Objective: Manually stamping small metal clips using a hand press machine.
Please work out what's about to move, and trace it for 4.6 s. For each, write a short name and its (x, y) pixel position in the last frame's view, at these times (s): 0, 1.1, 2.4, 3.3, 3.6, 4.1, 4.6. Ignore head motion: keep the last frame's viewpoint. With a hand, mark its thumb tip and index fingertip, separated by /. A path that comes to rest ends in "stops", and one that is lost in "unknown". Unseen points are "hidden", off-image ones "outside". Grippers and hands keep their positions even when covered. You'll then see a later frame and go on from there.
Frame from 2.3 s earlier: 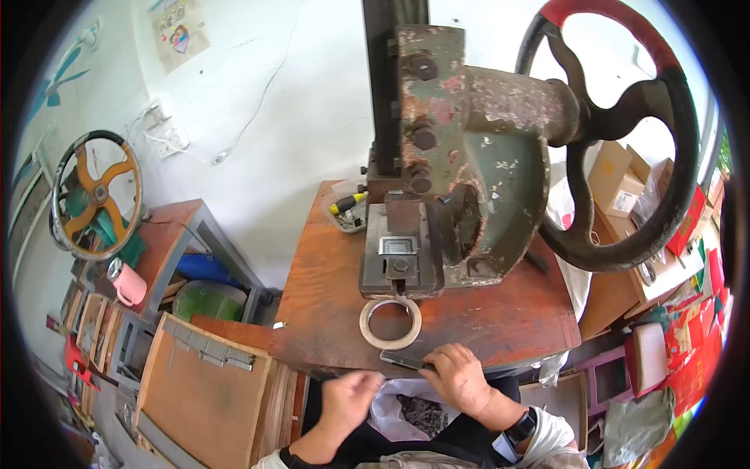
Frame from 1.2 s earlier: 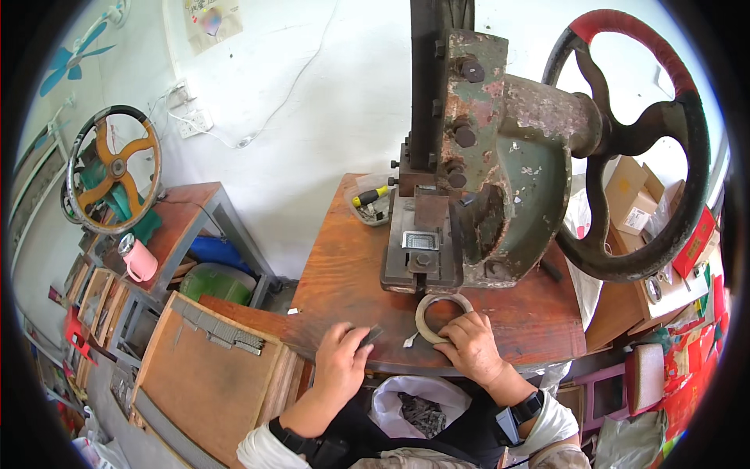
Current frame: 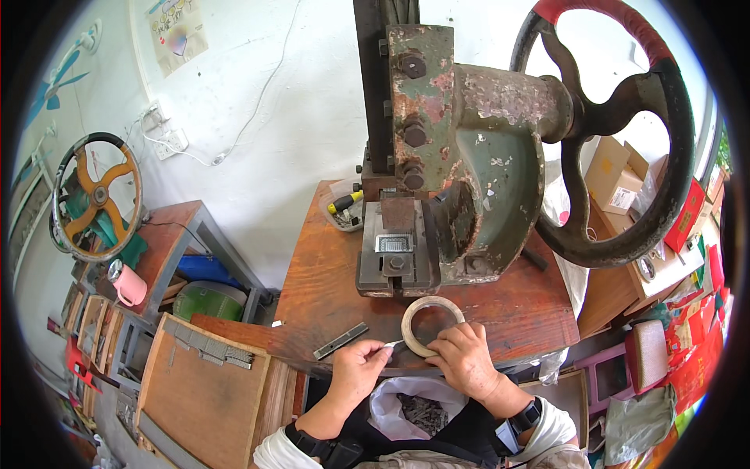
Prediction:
roll of beige tape: (432, 326) (406, 319) (410, 320) (432, 330) (433, 328) (429, 331) (481, 325)
flat dark metal bar: (341, 341) (341, 341) (363, 328) (338, 334) stops
left hand: (390, 350)/(386, 348) (344, 331)/(343, 326) (361, 337)/(360, 324) (402, 327)/(404, 314) (404, 320)/(402, 318) (400, 313)/(397, 308) (414, 324)/(403, 303)
right hand: (431, 361)/(432, 347) (376, 342)/(371, 331) (372, 338)/(367, 314) (429, 321)/(421, 308) (423, 317)/(411, 308) (423, 322)/(412, 313) (480, 311)/(471, 294)

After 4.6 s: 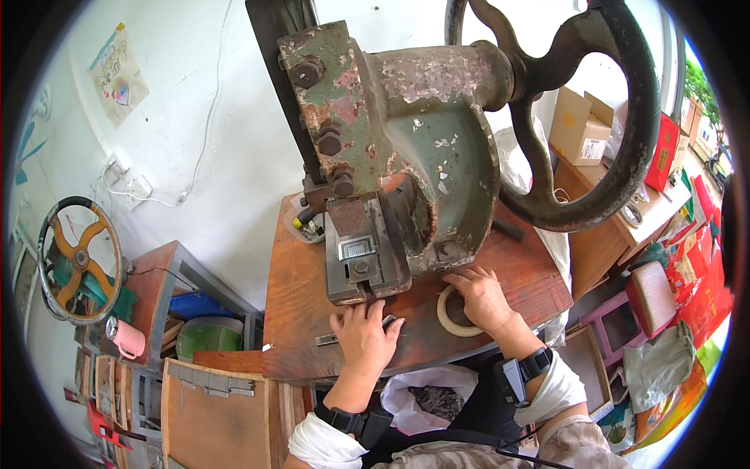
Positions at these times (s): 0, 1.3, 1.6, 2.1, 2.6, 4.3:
flat dark metal bar: (334, 338) (375, 332) (356, 335) (295, 239) hidden hidden
white strip of tape backing: hidden (396, 330) (371, 327) (302, 253) hidden hidden
left hand: (396, 321)/(381, 303) (365, 341)/(364, 327) (347, 347)/(343, 338) (271, 252)/(277, 245) (327, 201)/(329, 195) (343, 218)/(346, 209)
right hand: (460, 295)/(447, 280) (411, 331)/(412, 330) (413, 328)/(414, 325) (411, 297)/(408, 290) (392, 214)/(393, 199) (373, 203)/(363, 189)

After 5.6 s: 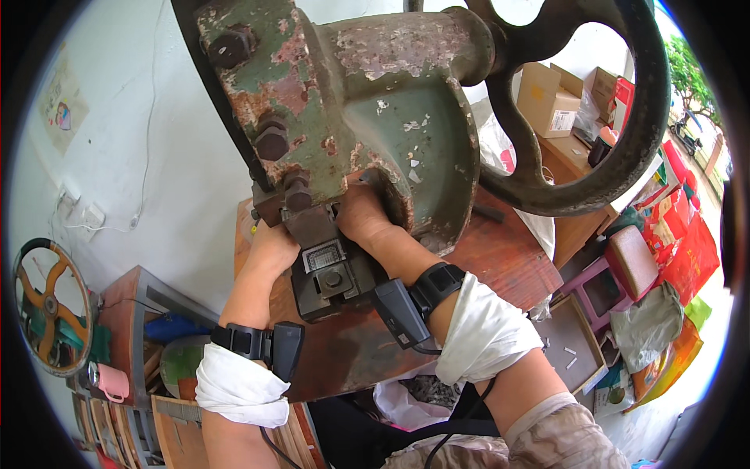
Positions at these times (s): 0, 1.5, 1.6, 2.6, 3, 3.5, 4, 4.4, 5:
roll of beige tape: (461, 302) (461, 302) (461, 302) (461, 302) (461, 302) (461, 302) (340, 375) (277, 204) (271, 227)
flat dark metal bar: hidden (332, 349) (341, 349) (314, 265) (307, 237) stops
white strip of tape backing: hidden (345, 363) (349, 363) (433, 373) (392, 402) hidden hidden hidden hidden
left hand: (309, 221)/(314, 208) (327, 355)/(335, 345) (333, 355)/(340, 346) (294, 220)/(290, 222) (379, 390)/(388, 382) (307, 393)/(318, 401) (338, 416)/(343, 405) (342, 443)/(339, 441) (247, 430)/(238, 421)
right hand: (349, 205)/(342, 196) (361, 368)/(357, 362) (364, 371)/(360, 365) (444, 377)/(436, 365) (384, 401)/(368, 383) (437, 358)/(429, 349) (367, 396)/(354, 387) (270, 226)/(275, 214) (373, 414)/(362, 410)

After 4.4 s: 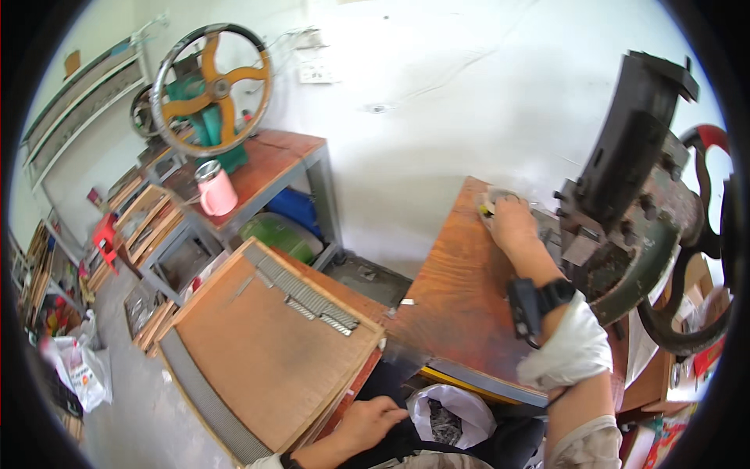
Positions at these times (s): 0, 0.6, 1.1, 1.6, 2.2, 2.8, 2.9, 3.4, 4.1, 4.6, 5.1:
roll of beige tape: (504, 204) (491, 215) stops
small bunch of metal clips: (336, 326) (336, 326) (336, 326) (337, 329) (340, 332) (341, 355) (336, 354) (327, 364) (327, 363) (329, 366) (336, 374)
stacked row of metal clips: (335, 314) (335, 314) (335, 314) (335, 314) (335, 314) (335, 314) (335, 314) (335, 314) (305, 305) (309, 309) (314, 314)
left hand: (403, 414)/(398, 410) (312, 345)/(314, 332) (323, 332)/(329, 318) (328, 331)/(333, 317) (336, 344)/(335, 330) (343, 365)/(335, 352) (343, 369)/(334, 354) (295, 317)/(302, 311) (297, 312)/(309, 300) (303, 315)/(311, 302) (306, 320)/(313, 304)
right hand: (489, 214)/(497, 209) (457, 404)/(456, 396) (447, 410)/(446, 402) (374, 378)/(370, 368) (387, 371)/(382, 362) (368, 365)/(361, 354) (358, 367)/(350, 352) (345, 368)/(335, 354) (343, 368)/(333, 352) (346, 372)/(330, 360) (344, 378)/(331, 366)

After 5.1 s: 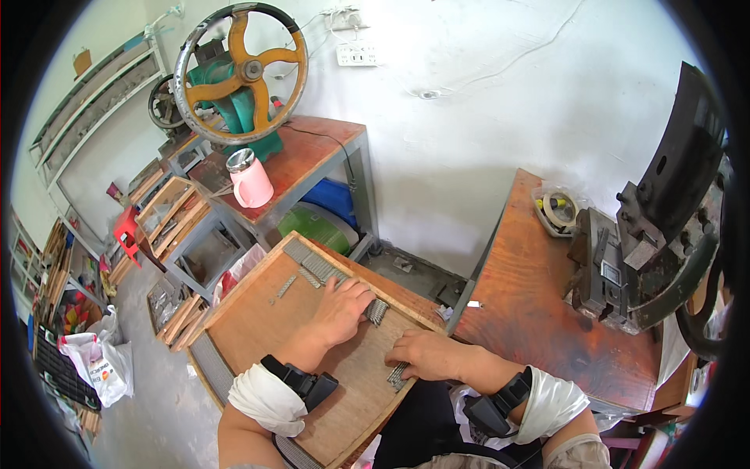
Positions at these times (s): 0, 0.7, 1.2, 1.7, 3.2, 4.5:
stacked row of metal clips: (371, 308) (336, 313) (593, 266) (591, 262) (532, 317) (594, 263)
left hand: (363, 316)/(373, 298) (342, 308)/(343, 306) (595, 279)/(576, 267) (595, 268)/(576, 257) (533, 333)/(517, 314) (597, 271)/(580, 261)
right hand: (405, 379)/(391, 367) (402, 376)/(394, 355) (555, 403)/(557, 385) (584, 391)/(591, 373) (569, 347)/(574, 336) (549, 393)/(553, 381)

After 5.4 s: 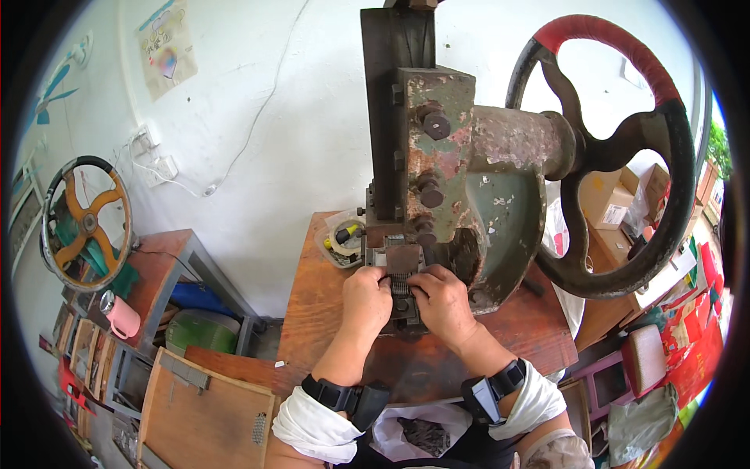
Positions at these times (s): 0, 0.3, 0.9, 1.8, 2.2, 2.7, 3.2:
flat dark metal bar: (366, 254) (366, 254) (366, 254) (372, 256) (369, 250) (376, 262) (382, 264)
left hand: (383, 278)/(383, 268) (386, 276)/(386, 263) (385, 272)/(388, 254) (366, 258)/(368, 251) (375, 262)/(366, 251) (382, 270)/(381, 266) (379, 272)/(378, 257)
right hand: (415, 287)/(411, 281) (418, 287)/(418, 275) (419, 280)/(428, 256) (393, 297)/(381, 285) (393, 305)/(382, 286) (404, 302)/(399, 270) (398, 294)/(404, 258)

